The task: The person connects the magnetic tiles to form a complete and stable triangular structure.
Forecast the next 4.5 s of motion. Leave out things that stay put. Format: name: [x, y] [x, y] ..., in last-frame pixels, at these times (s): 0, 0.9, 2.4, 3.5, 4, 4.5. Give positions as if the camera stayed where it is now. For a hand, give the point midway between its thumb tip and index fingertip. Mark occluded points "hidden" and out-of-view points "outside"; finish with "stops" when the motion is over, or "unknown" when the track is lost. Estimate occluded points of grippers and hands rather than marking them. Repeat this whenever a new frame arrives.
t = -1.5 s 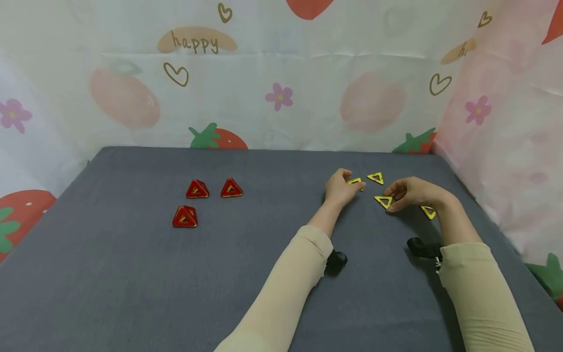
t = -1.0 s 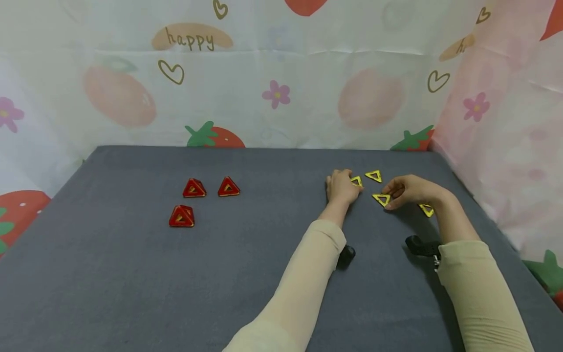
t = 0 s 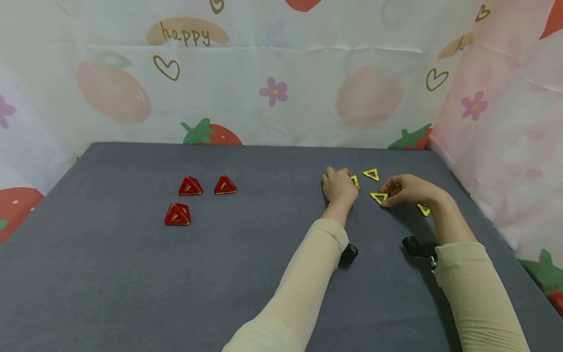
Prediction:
yellow and red triangular magnetic tile: [354, 181] [345, 181] [281, 244] stops
left hand: [347, 179] [336, 179] [276, 234] [275, 238] [278, 242] [278, 243]

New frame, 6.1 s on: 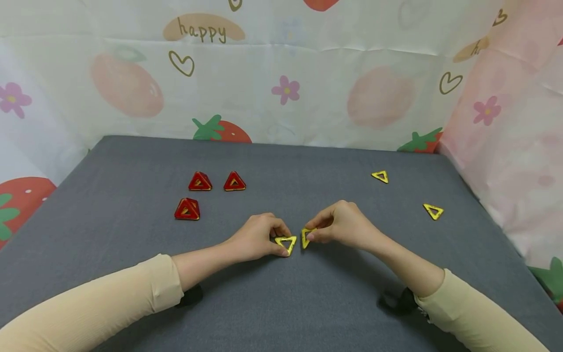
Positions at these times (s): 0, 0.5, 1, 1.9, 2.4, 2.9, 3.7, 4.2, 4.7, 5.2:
yellow and red triangular magnetic tile: [307, 237] [298, 245] [300, 245] [297, 249] [295, 250] [293, 250] [293, 244] stops
right hand: [301, 230] [296, 241] [296, 243] [297, 249] [293, 251] [291, 252] [285, 245] stops

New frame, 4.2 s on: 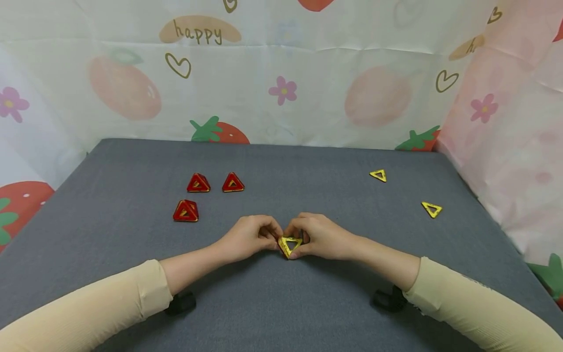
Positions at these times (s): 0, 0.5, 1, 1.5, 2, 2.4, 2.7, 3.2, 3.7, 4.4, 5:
right hand: [283, 244] [281, 243] [282, 242] [283, 242] [294, 222] [339, 176] [361, 166] [370, 170] [370, 172] [371, 172] [361, 171]

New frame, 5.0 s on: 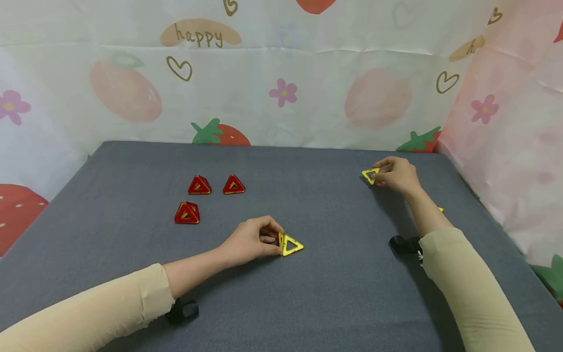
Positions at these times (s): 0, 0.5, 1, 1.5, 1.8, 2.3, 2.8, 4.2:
yellow and red triangular magnetic tile: [371, 176] [340, 187] [315, 208] [302, 227] [301, 231] [298, 233] [296, 235] [294, 239]
right hand: [362, 172] [334, 183] [310, 205] [298, 221] [296, 225] [294, 227] [291, 232] [286, 235]

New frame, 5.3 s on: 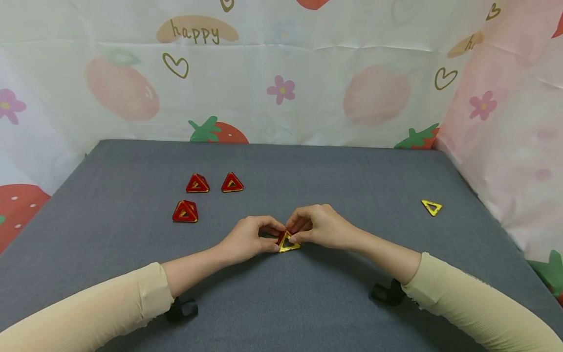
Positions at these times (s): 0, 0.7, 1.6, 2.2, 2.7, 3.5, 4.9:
yellow and red triangular magnetic tile: [432, 207] [432, 207] [432, 207] [432, 207] [433, 207] [429, 206] [360, 212]
right hand: [284, 232] [291, 225] [385, 182] [416, 195] [418, 204] [414, 200] [352, 208]

